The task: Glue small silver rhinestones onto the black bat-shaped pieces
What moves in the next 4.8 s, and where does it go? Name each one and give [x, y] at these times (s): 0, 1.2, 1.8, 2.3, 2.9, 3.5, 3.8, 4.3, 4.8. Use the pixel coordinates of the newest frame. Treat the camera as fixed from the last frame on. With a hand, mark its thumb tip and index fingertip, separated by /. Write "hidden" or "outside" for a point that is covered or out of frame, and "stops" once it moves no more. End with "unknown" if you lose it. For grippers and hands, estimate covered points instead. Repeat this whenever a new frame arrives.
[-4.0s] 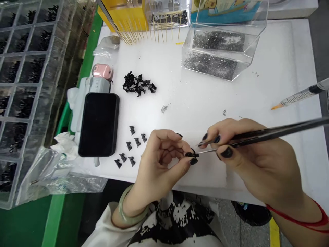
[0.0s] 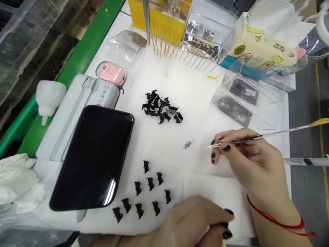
long metal tweezers with yellow end: [270, 134] [305, 209] [305, 211] [310, 209] [309, 205] [307, 202] [304, 202] [296, 195] hidden
black bat-shaped piece: hidden [215, 205] [214, 205] [215, 206] [217, 207] [217, 207] [218, 209] [216, 209] [220, 210]
left hand: [215, 221]/[232, 219] [209, 206]/[222, 204] [208, 207]/[220, 203] [209, 208]/[220, 205] [207, 209]/[224, 209] [207, 210]/[226, 212] [210, 210]/[226, 213] [208, 212]/[224, 211] [211, 212]/[229, 201]
right hand: [220, 142]/[222, 145] [238, 209]/[255, 225] [240, 209]/[256, 226] [247, 213]/[257, 225] [246, 210]/[255, 222] [241, 209]/[252, 220] [241, 208]/[253, 223] [245, 208]/[246, 211] unknown

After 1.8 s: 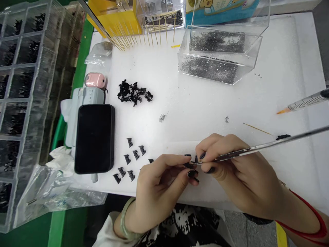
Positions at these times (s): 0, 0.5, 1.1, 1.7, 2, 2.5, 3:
long metal tweezers with yellow end: [270, 144] [270, 139] [267, 135] [265, 132] [260, 133] [252, 128] hidden
left hand: [189, 170]/[190, 161] [189, 169]/[191, 162] [187, 171]/[193, 164] [188, 171]/[194, 167] [190, 171]/[194, 167] [189, 173]/[191, 165] [182, 169]/[188, 153]
right hand: [204, 161]/[210, 169] [205, 161]/[210, 168] [204, 158]/[209, 165] [201, 158]/[206, 164] [200, 158]/[207, 166] [202, 156]/[206, 160] unknown

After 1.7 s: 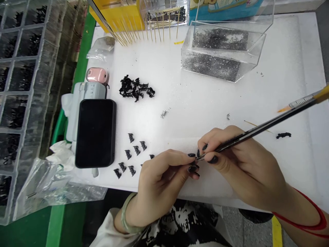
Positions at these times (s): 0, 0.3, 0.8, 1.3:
long metal tweezers with yellow end: [267, 126] [262, 127] [255, 123] hidden
black bat-shaped piece: [193, 162] [193, 163] [192, 163] [188, 159]
left hand: [188, 167]/[195, 161] [191, 167]/[195, 162] [190, 169]/[192, 160] [184, 164]/[190, 147]

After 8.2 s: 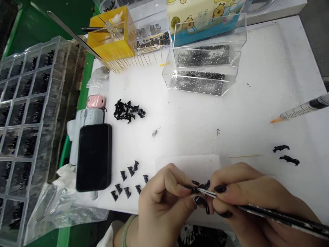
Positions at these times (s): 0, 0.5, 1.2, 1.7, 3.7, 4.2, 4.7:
long metal tweezers with yellow end: [275, 215] [276, 206] [277, 181] [274, 161] [175, 114] [170, 116] [168, 114]
right hand: [220, 189]/[224, 200] [219, 190]/[222, 199] [215, 182]/[220, 191] [214, 175]/[218, 187] [160, 124]/[163, 125] [162, 126]/[160, 125] [161, 124]/[160, 124]

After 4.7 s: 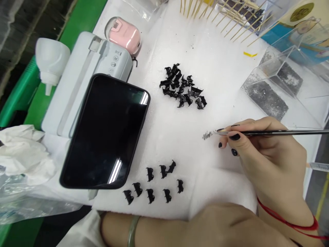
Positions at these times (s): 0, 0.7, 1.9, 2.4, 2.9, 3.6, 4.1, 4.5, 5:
long metal tweezers with yellow end: [275, 132] outside outside outside outside outside outside outside outside
right hand: [229, 131]/[234, 131] [318, 221]/outside [290, 219]/outside [299, 222]/outside [292, 222]/outside [313, 221]/[320, 228] [306, 214]/[312, 225] [328, 220]/[327, 228] [305, 207]/[328, 230]

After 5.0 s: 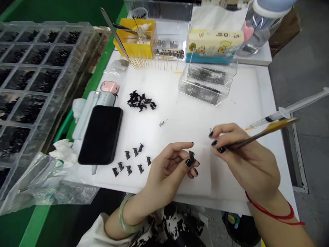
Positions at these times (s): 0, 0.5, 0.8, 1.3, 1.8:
long metal tweezers with yellow end: [257, 137] [234, 173] [277, 165] [259, 157] [299, 172]
black bat-shaped piece: [192, 156] [198, 170] hidden hidden hidden
left hand: [192, 158]/[194, 148] [194, 171]/[200, 153] [170, 191]/[182, 177] [120, 169]/[120, 160] [116, 168]/[123, 159]
right hand: [217, 147]/[213, 149] [206, 161]/[193, 168] [247, 156]/[246, 146] [251, 153]/[256, 149] [317, 159]/[253, 147]

